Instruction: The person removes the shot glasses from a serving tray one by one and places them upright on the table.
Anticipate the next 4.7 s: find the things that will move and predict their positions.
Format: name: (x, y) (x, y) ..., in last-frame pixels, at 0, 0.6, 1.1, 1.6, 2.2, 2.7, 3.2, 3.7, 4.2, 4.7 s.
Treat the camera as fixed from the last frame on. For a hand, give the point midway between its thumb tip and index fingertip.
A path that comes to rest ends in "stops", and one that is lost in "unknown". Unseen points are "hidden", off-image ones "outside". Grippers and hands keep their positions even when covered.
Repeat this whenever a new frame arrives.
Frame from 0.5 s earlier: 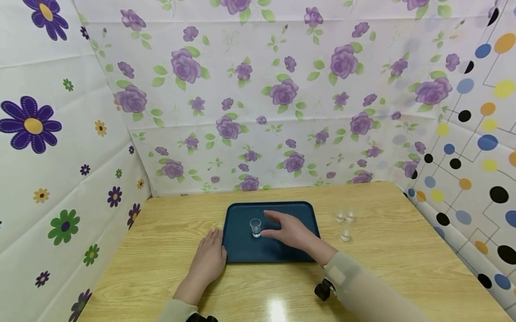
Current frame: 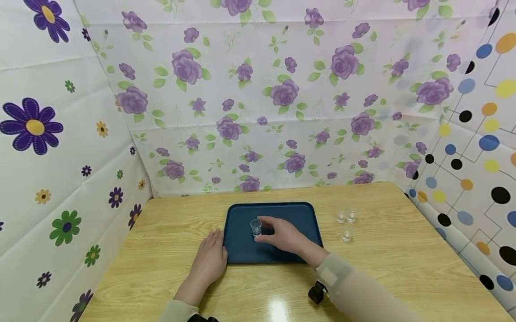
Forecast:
clear shot glass: (256, 228) (255, 229) (255, 229) (255, 229) (259, 227) (272, 223) (282, 219) (299, 212) (320, 207) (344, 204)
right hand: (254, 226) (251, 225) (251, 227) (251, 227) (255, 225) (267, 221) (276, 218) (294, 211) (314, 206) (337, 202)

